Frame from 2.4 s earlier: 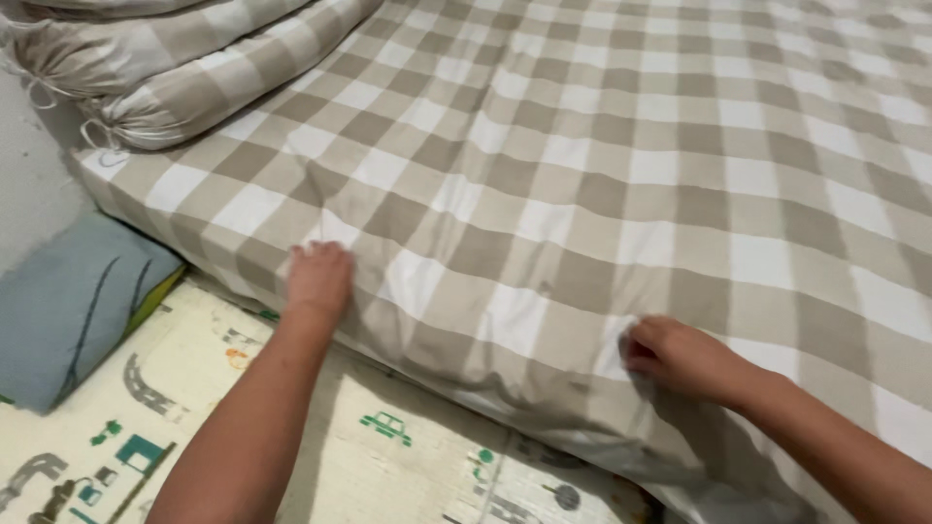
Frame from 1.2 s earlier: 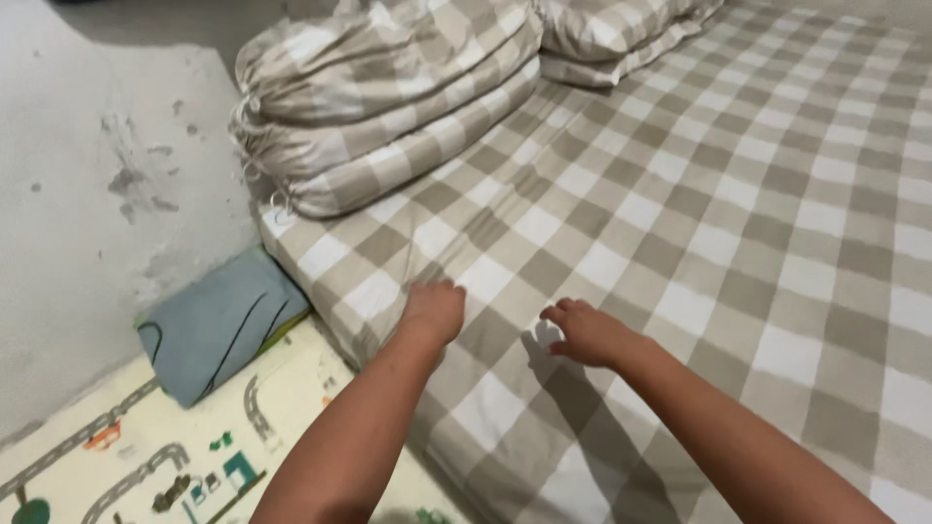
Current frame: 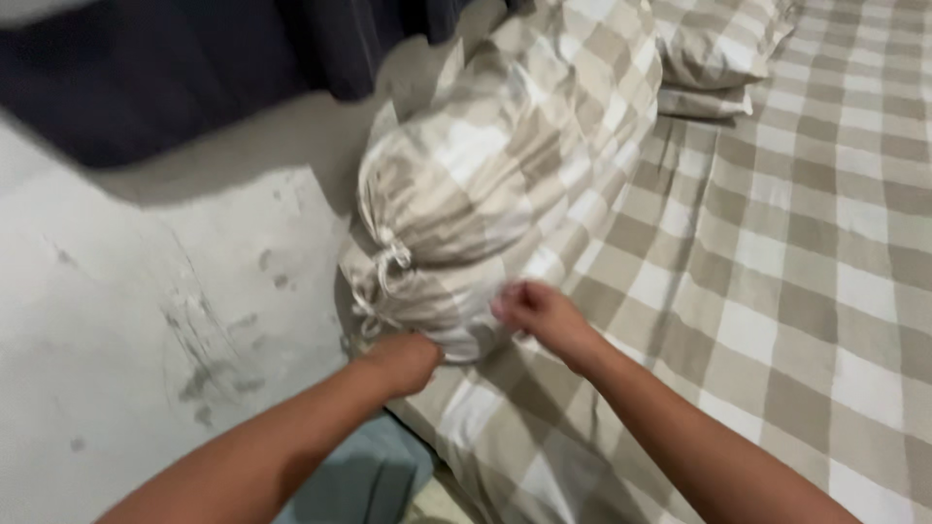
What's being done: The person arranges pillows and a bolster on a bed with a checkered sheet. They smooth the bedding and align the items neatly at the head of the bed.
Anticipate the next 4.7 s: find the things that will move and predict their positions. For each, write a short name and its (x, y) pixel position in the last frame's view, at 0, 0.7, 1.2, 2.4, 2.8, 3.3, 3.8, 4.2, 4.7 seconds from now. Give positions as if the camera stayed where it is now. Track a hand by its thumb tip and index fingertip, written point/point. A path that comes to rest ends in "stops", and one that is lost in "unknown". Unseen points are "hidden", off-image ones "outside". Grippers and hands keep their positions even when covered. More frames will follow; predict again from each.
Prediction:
beige checkered bolster: (502, 138) (498, 132) (661, 192) (798, 386) (833, 388) (856, 363) (883, 371) (842, 377) outside
left hand: (428, 371)/(431, 370) (410, 212)/(436, 177) (618, 192)/(611, 165) (706, 332)/(694, 287) (921, 460)/outside (779, 350)/(854, 337) outside (636, 272)/(607, 242) (699, 265)/(675, 221)
right hand: (502, 308)/(501, 295) (471, 174)/(452, 187) (755, 263)/(760, 210) outside outside outside outside outside outside

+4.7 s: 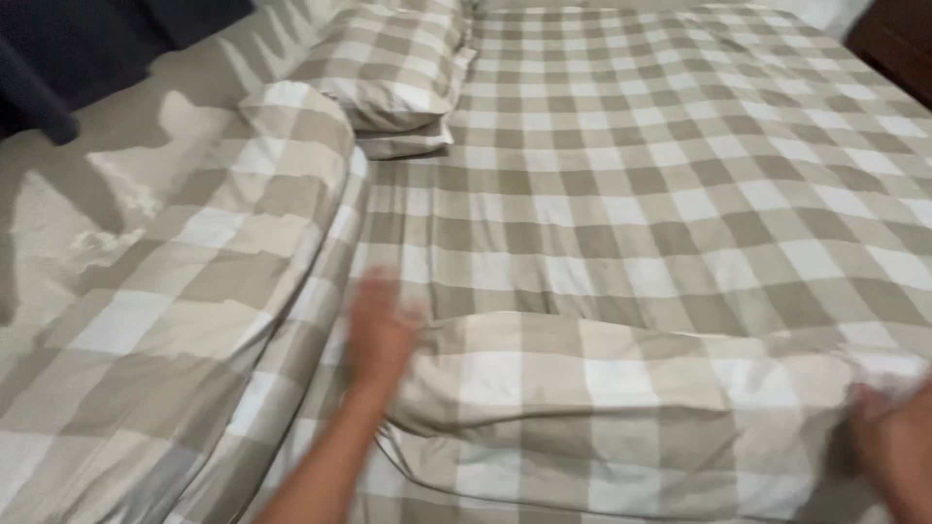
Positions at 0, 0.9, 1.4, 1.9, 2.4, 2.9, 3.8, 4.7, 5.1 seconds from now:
beige checkered bolster: (641, 415) (492, 368) (492, 368) (492, 368) (615, 401) (650, 376) (524, 308) (390, 338) (165, 251)
beige checkered bolster: (197, 298) (203, 292) (165, 277) (172, 291) stops
left hand: (424, 311)/(387, 274) (99, 388)/(70, 409) (100, 336)/(51, 319) (197, 382)/(197, 343) (467, 391)/(459, 398) (447, 328)/(439, 325) (554, 369)/(501, 350) (350, 321)/(354, 311) (55, 237)/(84, 235)
right hand: (841, 391)/(884, 374) (222, 322)/(240, 331) (228, 293)/(256, 252) (279, 363)/(269, 323) (572, 402)/(568, 350) (617, 443)/(599, 364) (564, 312)/(602, 311) (451, 224)/(455, 224) (247, 106)/(266, 110)

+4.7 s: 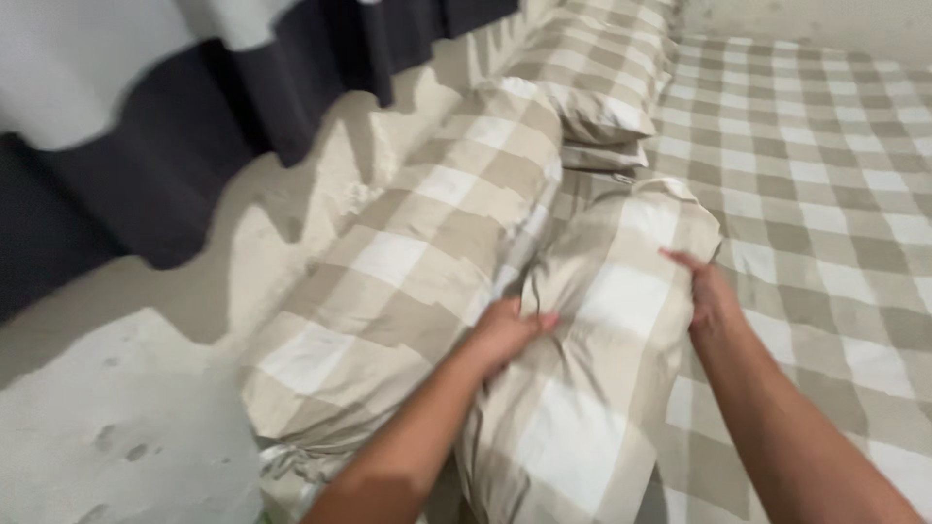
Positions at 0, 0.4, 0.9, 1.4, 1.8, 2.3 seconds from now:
beige checkered bolster: (597, 349) (445, 216) (392, 227) (393, 251) (381, 252) (394, 253)
left hand: (556, 320)/(552, 311) (378, 185)/(381, 186) (335, 229)/(293, 221) (341, 254)/(316, 225) (445, 359)/(443, 312) (575, 408)/(590, 356)
right hand: (664, 254)/(656, 254) (541, 107)/(538, 112) (442, 238)/(448, 237) (453, 269)/(487, 242) (494, 397)/(502, 356) (634, 436)/(639, 365)

